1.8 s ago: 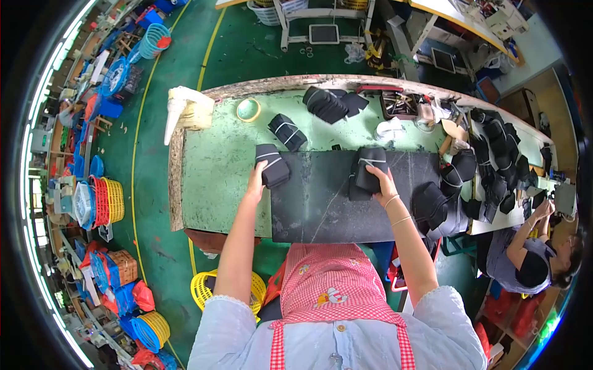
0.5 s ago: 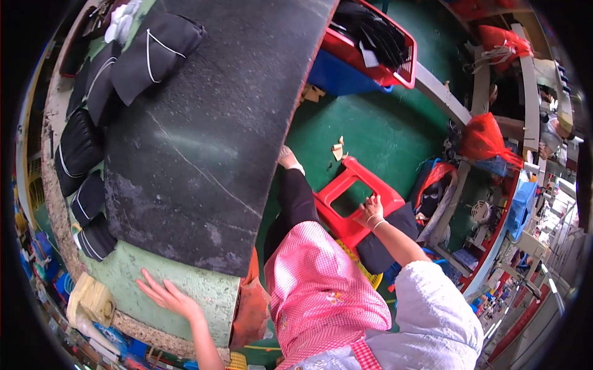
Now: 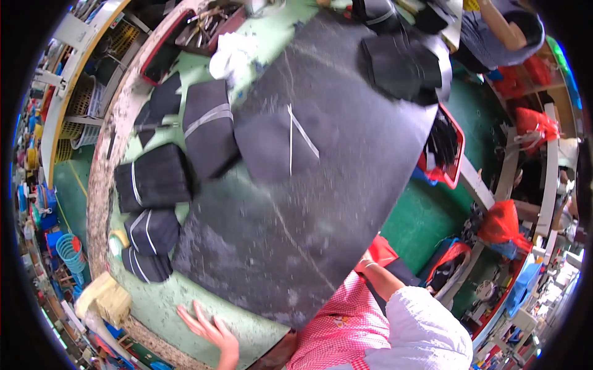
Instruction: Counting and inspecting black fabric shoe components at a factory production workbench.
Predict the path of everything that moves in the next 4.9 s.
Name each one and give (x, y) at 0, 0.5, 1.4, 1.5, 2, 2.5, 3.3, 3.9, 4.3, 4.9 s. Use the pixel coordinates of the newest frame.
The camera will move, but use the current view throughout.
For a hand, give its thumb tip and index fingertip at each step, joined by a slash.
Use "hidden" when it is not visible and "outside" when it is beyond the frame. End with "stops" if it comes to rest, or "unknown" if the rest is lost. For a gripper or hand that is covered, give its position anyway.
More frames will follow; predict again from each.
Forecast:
stack of black fabric pieces: (209, 128) (209, 128) (209, 128) (209, 128) (202, 141) (186, 153) (248, 265) (273, 257) (308, 259) (249, 263)
cross-tied black fabric bundle: (281, 143) (281, 143) (270, 182) (294, 211) outside stops
white elastic band: (208, 117) (208, 117) (208, 117) (208, 117) hidden hidden (241, 271) (267, 249) (289, 227) (293, 109)
left hand: (213, 318)/(193, 305) (213, 310)/(192, 309) (275, 236)/(230, 226) (264, 235)/(219, 225) (240, 201)/(243, 182) (234, 211)/(188, 195) (260, 258)/(207, 244) (290, 257)/(224, 242) (316, 289)/(248, 250) (247, 290)/(258, 254)
right hand: (362, 254)/(361, 244) (416, 224)/(417, 218) (303, 195)/(264, 149) (325, 212)/(291, 183) (231, 114)/(182, 116) (210, 145)/(176, 139) (267, 223)/(253, 222) (292, 212)/(289, 210) (302, 186)/(329, 195) (278, 83)/(290, 79)

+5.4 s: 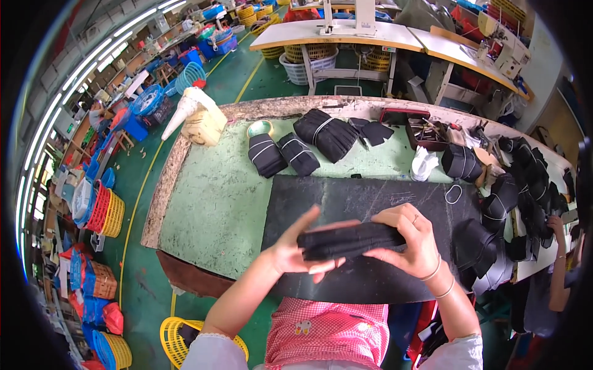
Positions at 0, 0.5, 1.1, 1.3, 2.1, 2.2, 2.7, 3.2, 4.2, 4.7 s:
stack of black fabric pieces: (350, 240) (319, 232) (318, 240) (314, 234) (322, 243) (318, 237) (320, 252) (323, 248) (325, 262) (320, 259)
left hand: (315, 208)/(351, 224) (320, 242)/(314, 220) (312, 236)/(330, 229) (304, 227)/(327, 219) (289, 225)/(299, 235) (281, 226)/(294, 236) (283, 213)/(297, 225) (325, 252)/(335, 239) (324, 280)/(336, 259) (324, 276)/(332, 252)
right hand: (369, 255)/(376, 224) (323, 272)/(341, 248) (323, 271)/(335, 241) (317, 280)/(335, 230) (352, 210)/(354, 216) (344, 193)/(343, 203) (328, 278)/(339, 228) (325, 276)/(340, 261) (343, 281)/(334, 280) (341, 276)/(337, 277)

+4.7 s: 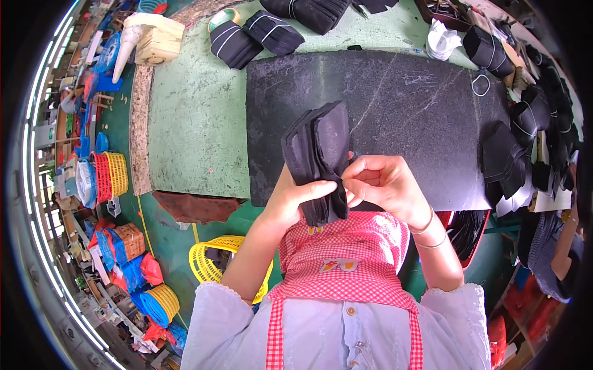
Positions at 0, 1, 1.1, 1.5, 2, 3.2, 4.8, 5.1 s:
stack of black fabric pieces: (318, 162) (309, 153) (324, 150) (244, 152) (310, 156) (324, 161) (265, 151) (308, 149)
black fabric piece: (334, 148) (376, 118) (376, 118) (376, 118) hidden hidden hidden hidden
black fabric piece: hidden hidden (338, 136) (376, 140) (375, 118) (375, 118) hidden hidden
black fabric piece: hidden hidden hidden hidden hidden (344, 148) (384, 129) (389, 119)
left hand: (327, 184)/(333, 148) (315, 173)/(321, 134) (326, 171)/(328, 142) (233, 165)/(251, 136) (312, 166)/(315, 149) (324, 181)/(330, 150) (260, 165)/(278, 127) (309, 172)/(318, 125)
right hand: (348, 182)/(344, 183) (359, 164)/(368, 161) (341, 169)/(345, 172) (393, 127)/(401, 129) (346, 174)/(358, 175) (349, 184)/(343, 182) (407, 137)/(408, 136) (351, 170)/(352, 165)

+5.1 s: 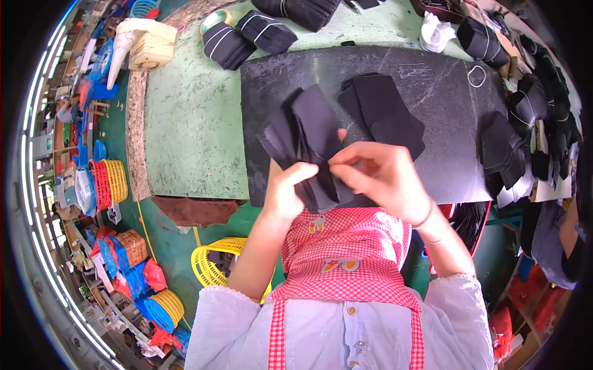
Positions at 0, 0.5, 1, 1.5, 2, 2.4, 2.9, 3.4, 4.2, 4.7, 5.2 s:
stack of black fabric pieces: (306, 146) (249, 153) (299, 150) (315, 143) (322, 152) (262, 155) (326, 145) (295, 148) (286, 147) (310, 150) (301, 165)
black fabric piece: (320, 134) (375, 142) (360, 113) hidden hidden hidden hidden hidden hidden hidden hidden
black fabric piece: hidden hidden hidden hidden (340, 140) (373, 144) (371, 110) hidden hidden hidden hidden
left hand: (308, 170)/(315, 122) (244, 164)/(256, 129) (294, 159)/(310, 136) (322, 161)/(322, 131) (326, 173)/(335, 143) (254, 164)/(268, 124) (333, 160)/(335, 131) (297, 173)/(311, 112) (284, 157)/(305, 127) (280, 132)/(321, 117) (287, 141)/(317, 122)
right hand: (351, 166)/(351, 161) (398, 129)/(399, 129) (376, 137)/(385, 140) (331, 183)/(340, 172) (351, 172)/(342, 173) (401, 129)/(395, 130) (355, 156)/(378, 146) (388, 124)/(392, 125) (409, 116)/(415, 118) (366, 145)/(376, 146) (391, 148)/(392, 127)

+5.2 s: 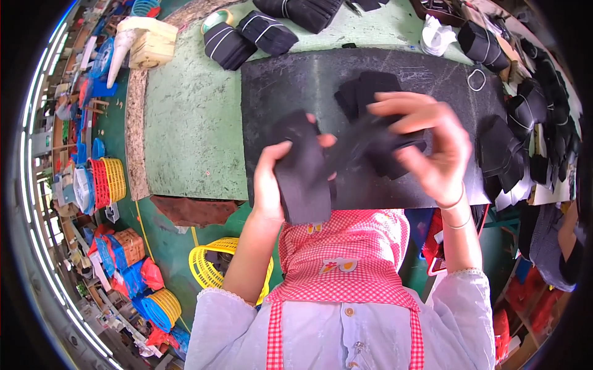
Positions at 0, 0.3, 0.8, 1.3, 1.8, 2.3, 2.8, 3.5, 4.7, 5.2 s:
stack of black fabric pieces: (299, 166) (313, 150) (322, 158) (321, 158) (318, 157) (323, 154) (325, 155) (283, 159) (308, 149) (327, 154)
left hand: (285, 143)/(316, 124) (267, 139)/(318, 119) (329, 172)/(348, 138) (320, 168)/(324, 137) (309, 157)/(328, 123) (325, 172)/(334, 147) (328, 168)/(325, 141) (285, 162)/(281, 138) (305, 151)/(312, 124) (318, 145)/(333, 122)
right hand: (389, 151)/(391, 130) (319, 204)/(336, 166) (345, 174)/(339, 172) (348, 168)/(349, 165) (342, 171)/(354, 160) (343, 171)/(338, 169) (347, 166)/(344, 162) (409, 111)/(415, 118) (379, 140)/(382, 142) (338, 173)/(344, 165)

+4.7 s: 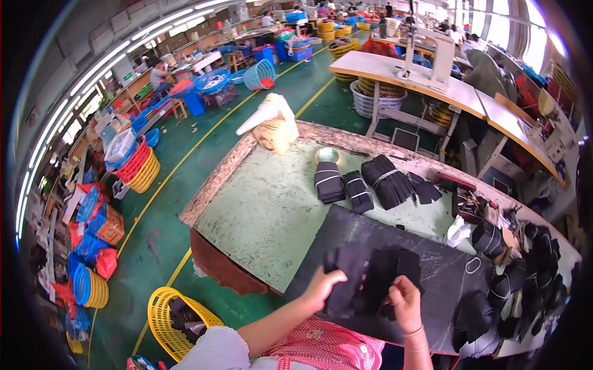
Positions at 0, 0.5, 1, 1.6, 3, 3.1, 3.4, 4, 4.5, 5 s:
stack of black fabric pieces: (346, 277) (358, 284) (360, 287) (337, 286) (356, 288) (358, 288) (345, 281) (364, 281) (335, 280) (372, 281)
left hand: (345, 278)/(355, 264) (357, 277)/(369, 268) (359, 297)/(374, 269) (334, 293)/(351, 263) (353, 289)/(363, 270) (353, 287)/(363, 270) (359, 277)/(360, 256) (361, 298)/(373, 255) (328, 283)/(348, 253) (369, 288)/(374, 255)
right hand: (391, 289)/(391, 291) (361, 297)/(366, 294) (365, 300)/(361, 301) (378, 297)/(382, 294) (370, 299)/(371, 295) (375, 297)/(374, 294) (389, 289)/(396, 287) (368, 295)/(367, 300) (382, 287)/(381, 286) (369, 294)/(374, 292)

